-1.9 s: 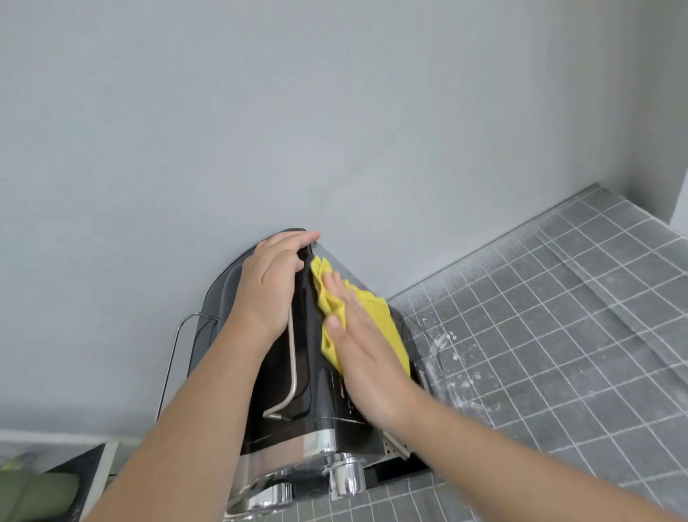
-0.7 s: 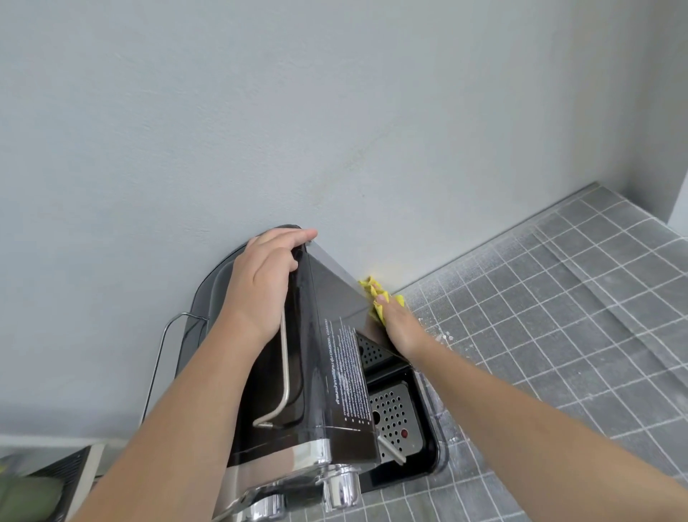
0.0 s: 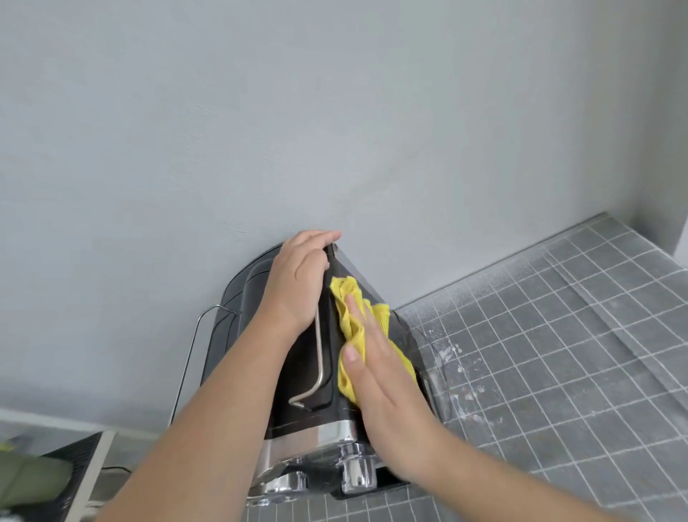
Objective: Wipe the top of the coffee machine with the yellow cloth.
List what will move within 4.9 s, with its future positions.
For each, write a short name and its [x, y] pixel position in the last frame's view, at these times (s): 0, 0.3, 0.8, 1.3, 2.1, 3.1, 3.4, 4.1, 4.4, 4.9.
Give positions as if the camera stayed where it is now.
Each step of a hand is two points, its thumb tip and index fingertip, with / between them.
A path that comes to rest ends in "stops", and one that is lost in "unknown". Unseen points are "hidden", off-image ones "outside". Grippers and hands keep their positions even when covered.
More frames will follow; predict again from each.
yellow cloth: [363, 328] [351, 272] [351, 336] [406, 344] [366, 279] [362, 287] [350, 324] [191, 347] [223, 324] [146, 407]
left hand: [316, 256]/[340, 230] [316, 252]/[340, 231] [314, 252]/[338, 229] [315, 253]/[340, 227] [314, 251]/[339, 231] [319, 255]/[339, 228] [317, 246]/[336, 232] [182, 346]/[177, 314] [190, 388]/[177, 340] [155, 390]/[158, 349]
right hand: [349, 343]/[349, 289] [337, 267]/[342, 241] [329, 343]/[347, 282] [390, 317]/[392, 310] [360, 276]/[357, 257] [358, 282]/[355, 261] [346, 329]/[345, 285] [177, 343]/[180, 312] [214, 339]/[216, 310] [160, 373]/[188, 366]

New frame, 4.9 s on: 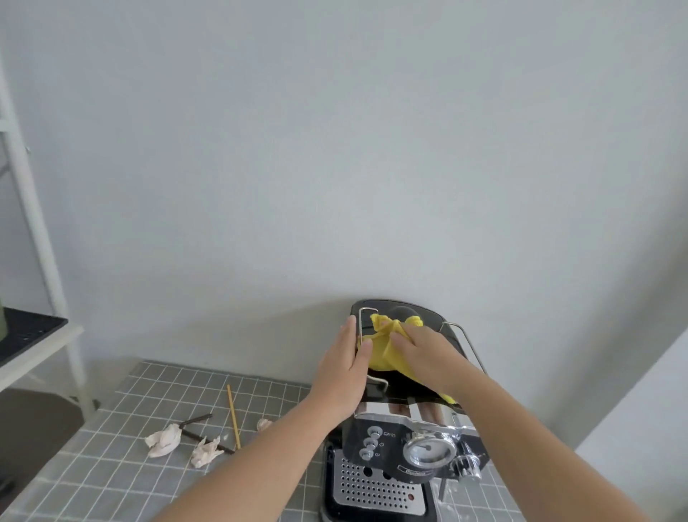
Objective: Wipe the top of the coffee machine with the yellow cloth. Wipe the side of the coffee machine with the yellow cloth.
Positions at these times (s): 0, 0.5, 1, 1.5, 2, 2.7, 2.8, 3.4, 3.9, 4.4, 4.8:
yellow cloth: [391, 344] [383, 356] [406, 362] [429, 325] [366, 335] [350, 335] [348, 366] [349, 360] [352, 342] [352, 364] [354, 369]
left hand: [368, 336]/[353, 311] [357, 306]/[352, 284] [395, 332]/[426, 315] [420, 297]/[406, 286] [343, 289]/[333, 287] [356, 343]/[363, 326] [343, 345]/[366, 340] [366, 346]/[361, 320] [365, 328]/[361, 303] [366, 345]/[373, 330] [374, 365]/[362, 318]
right hand: [392, 330]/[385, 337] [386, 306]/[372, 290] [422, 346]/[427, 348] [464, 308]/[464, 317] [402, 278]/[400, 294] [379, 349]/[369, 328] [378, 350]/[370, 327] [378, 349]/[370, 328] [380, 344]/[370, 327] stops

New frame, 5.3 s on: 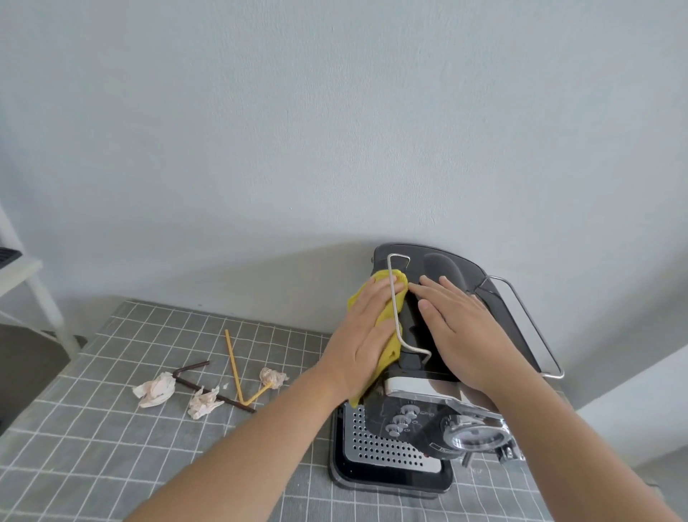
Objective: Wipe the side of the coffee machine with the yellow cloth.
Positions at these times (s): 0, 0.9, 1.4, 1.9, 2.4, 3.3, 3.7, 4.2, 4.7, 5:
yellow cloth: [384, 326] [380, 284] [386, 335] [384, 334] [377, 320] [373, 313] [361, 388] [354, 346] [358, 342] [353, 321]
left hand: [394, 314]/[405, 285] [389, 265]/[402, 247] [395, 330]/[414, 304] [392, 316]/[383, 276] [386, 291]/[367, 267] [385, 291]/[376, 264] [370, 375]/[361, 330] [367, 327]/[362, 295] [368, 322]/[360, 293] [367, 309]/[368, 286]
right hand: [421, 298]/[402, 277] [431, 295]/[421, 275] [430, 296]/[421, 278] [430, 301]/[420, 284] [428, 304]/[419, 283] [423, 304]/[412, 283] [408, 297]/[402, 276] [384, 295]/[380, 266] [381, 297]/[376, 266] [388, 295]/[377, 266]

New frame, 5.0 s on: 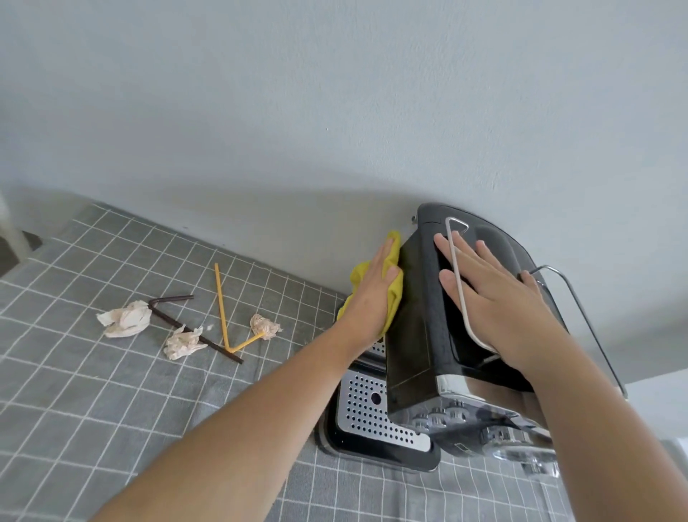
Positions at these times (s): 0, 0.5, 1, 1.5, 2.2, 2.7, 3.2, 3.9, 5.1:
yellow cloth: [378, 285] [384, 280] [395, 281] [378, 278] [388, 281] [343, 327] [392, 275] [418, 276] [426, 313]
left hand: [403, 276]/[401, 247] [406, 260]/[409, 229] [414, 267]/[419, 230] [402, 259]/[406, 243] [409, 269]/[414, 236] [358, 286]/[364, 286] [403, 243]/[402, 225] [436, 243]/[416, 217] [436, 292]/[427, 251]

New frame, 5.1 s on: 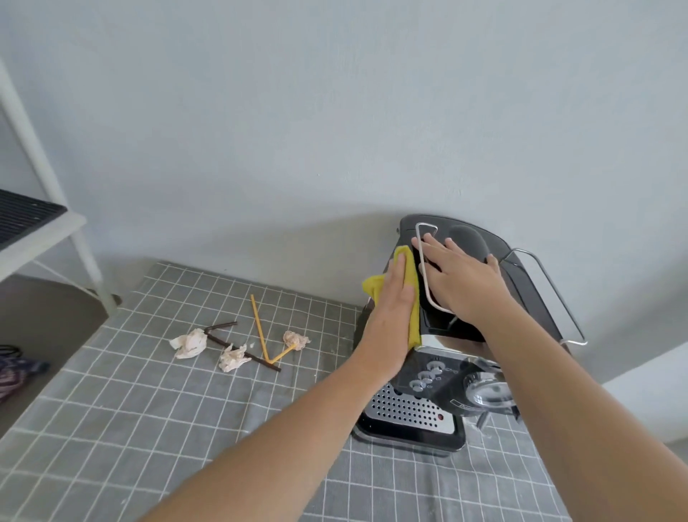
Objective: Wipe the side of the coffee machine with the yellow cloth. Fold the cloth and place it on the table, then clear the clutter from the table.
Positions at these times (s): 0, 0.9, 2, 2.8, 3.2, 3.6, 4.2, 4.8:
yellow cloth: [400, 296] [436, 394] outside outside outside outside stops
crumpled tissue: [234, 357] [234, 357] [234, 357] [234, 357] [234, 357] [234, 357] [234, 356] [215, 361]
crumpled tissue: [296, 340] [296, 340] [296, 340] [296, 340] [296, 340] [296, 340] [307, 339] [319, 338]
left hand: [410, 281]/[402, 252] [479, 404]/[476, 343] outside outside outside [271, 485]/[270, 422] [240, 367]/[238, 337] [221, 363]/[222, 352]
right hand: [426, 259]/[411, 236] [498, 494]/[494, 510] outside outside outside [344, 504]/[339, 452] [287, 340]/[279, 332] [318, 337]/[314, 330]

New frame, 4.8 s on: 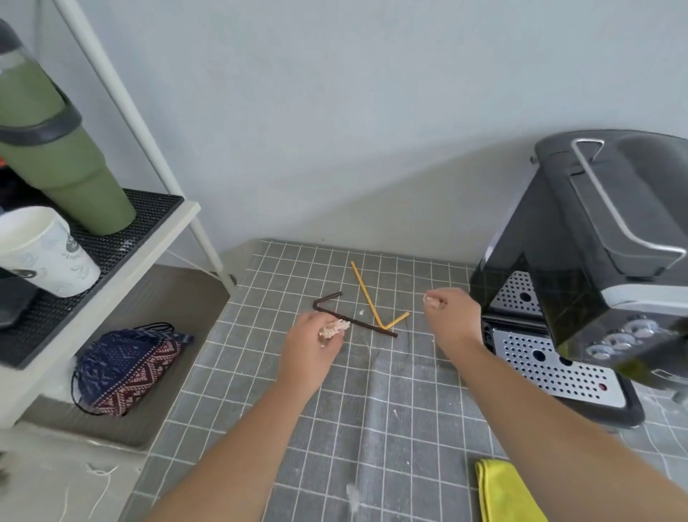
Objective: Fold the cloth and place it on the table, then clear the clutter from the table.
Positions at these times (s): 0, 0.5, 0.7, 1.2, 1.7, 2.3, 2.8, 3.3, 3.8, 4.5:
crumpled tissue: [333, 329] [461, 398] outside outside outside hidden hidden hidden hidden hidden
crumpled tissue: [434, 301] [563, 437] outside hidden outside hidden hidden hidden hidden hidden
brown bent straw: [349, 320] [349, 320] [349, 320] [349, 320] [349, 320] [349, 320] [349, 320] [349, 320] [355, 333] [416, 392]
yellow bent straw: [371, 303] [371, 303] [371, 303] [371, 303] [371, 303] [371, 303] [371, 303] [371, 303] [376, 307] [464, 369]
left hand: [340, 332]/[339, 320] [473, 406]/[476, 412] outside unknown
right hand: [435, 300]/[427, 293] [547, 423]/[541, 420] outside unknown

